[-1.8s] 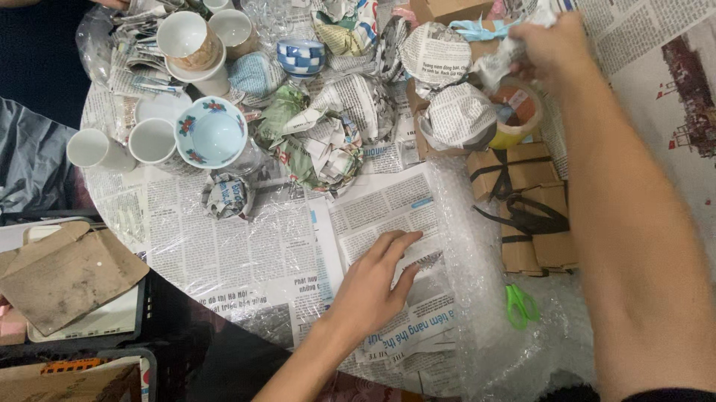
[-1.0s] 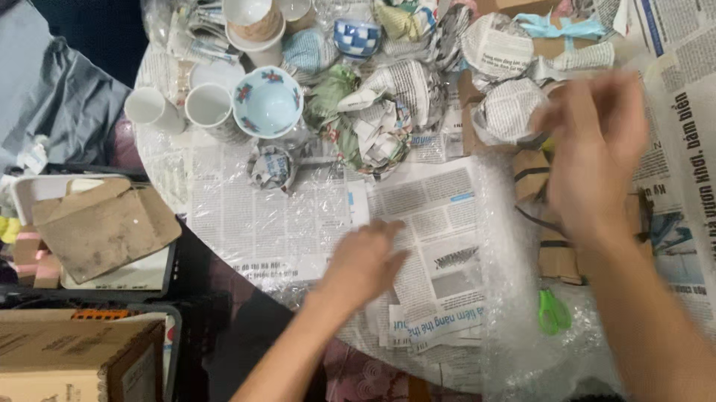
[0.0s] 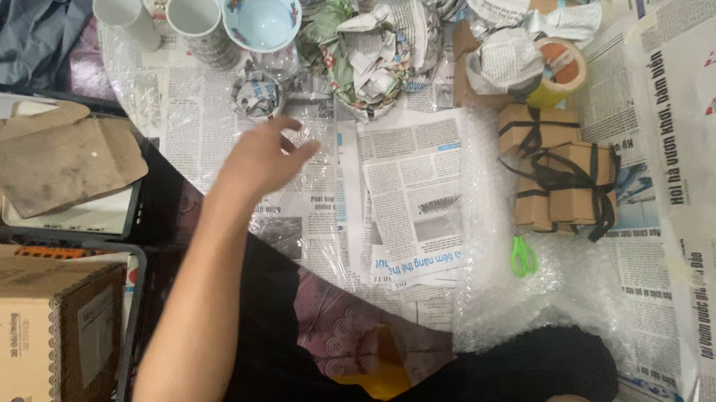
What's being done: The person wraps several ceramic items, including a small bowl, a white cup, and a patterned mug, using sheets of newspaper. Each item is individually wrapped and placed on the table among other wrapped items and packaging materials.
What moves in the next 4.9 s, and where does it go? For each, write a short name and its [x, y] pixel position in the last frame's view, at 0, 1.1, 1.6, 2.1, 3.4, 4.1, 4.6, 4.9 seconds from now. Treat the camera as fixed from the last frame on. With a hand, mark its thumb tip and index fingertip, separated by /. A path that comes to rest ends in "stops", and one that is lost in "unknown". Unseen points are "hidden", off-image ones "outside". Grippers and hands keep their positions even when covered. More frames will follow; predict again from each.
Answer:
patterned ceramic mug: [201, 28] [195, 83] [386, 167] [403, 188] [434, 241] [442, 267] [435, 248] [439, 244]
newspaper sheet with blue headline: [416, 212] [416, 212] [416, 212] [441, 180] [473, 222] [474, 260] [470, 226] [502, 243]
left hand: [314, 144]/[293, 125] [237, 121]/[204, 114] [393, 200]/[336, 110] [407, 227]/[388, 151] [424, 229]/[431, 204] [441, 259]/[444, 224] [440, 271]/[434, 197] [438, 275]/[442, 199]
right hand: [511, 262]/[495, 273] [379, 245]/[407, 193] [379, 241]/[393, 214] [464, 209]/[454, 212] [507, 231]/[486, 208] [526, 264]/[480, 229] [486, 285]/[471, 219] [480, 326]/[497, 228]

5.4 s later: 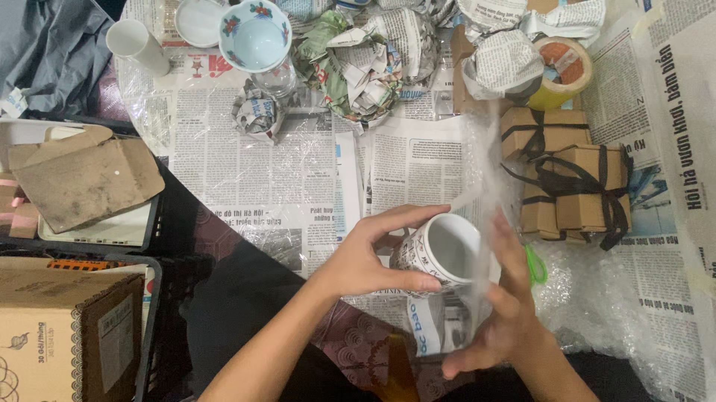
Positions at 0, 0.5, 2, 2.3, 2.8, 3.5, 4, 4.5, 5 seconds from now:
patterned ceramic mug: [440, 252] [420, 265] [457, 296] [483, 297] [444, 288] [434, 267] [422, 253] [420, 242] [437, 255]
newspaper sheet with blue headline: [479, 251] [452, 253] [453, 268] [448, 292] [430, 295] [425, 269] [424, 248] [413, 250] [432, 255]
left hand: [425, 288]/[438, 213] [420, 296]/[434, 227] [430, 255]/[411, 182] [420, 233]/[441, 241] [418, 241]/[456, 264] [456, 308]/[461, 254] [441, 293]/[439, 228] [433, 283]/[422, 203] [421, 290]/[422, 220]
right hand: [449, 373]/[467, 270] [456, 379]/[459, 273] [529, 289]/[482, 283] [583, 274]/[505, 279] [522, 262]/[475, 272] [453, 243]/[443, 254] [437, 254]/[450, 203] [429, 263]/[420, 244] [432, 250]/[443, 222]

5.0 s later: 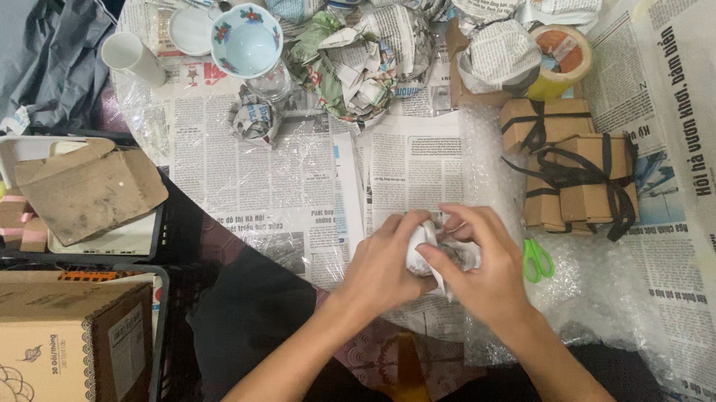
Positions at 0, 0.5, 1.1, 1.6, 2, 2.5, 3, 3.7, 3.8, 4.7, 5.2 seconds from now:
patterned ceramic mug: [439, 251] [432, 243] [436, 253] [477, 247] [459, 260] [448, 262] [448, 267] [448, 249] [447, 250] [437, 253] [429, 266]
newspaper sheet with blue headline: [434, 251] [432, 243] [436, 253] [479, 263] [465, 269] [452, 265] [452, 270] [448, 249] [446, 251] [435, 250] [429, 266]
left hand: [424, 287]/[423, 217] [420, 265]/[418, 202] [442, 277]/[429, 196] [392, 298]/[440, 258] [455, 308]/[460, 288] [448, 266]/[450, 215] [443, 288]/[474, 289] [457, 273]/[451, 263] [450, 267]/[438, 247] [456, 270]/[461, 262] [419, 228]/[416, 201]
right hand: [433, 246]/[443, 218] [420, 230]/[438, 212] [432, 216]/[435, 204] [496, 186]/[498, 171] [460, 201]/[458, 188] [457, 204]/[452, 194] [436, 219]/[424, 210] [459, 206]/[458, 196] [459, 206]/[457, 196] [457, 210]/[451, 202] [443, 215]/[456, 215]

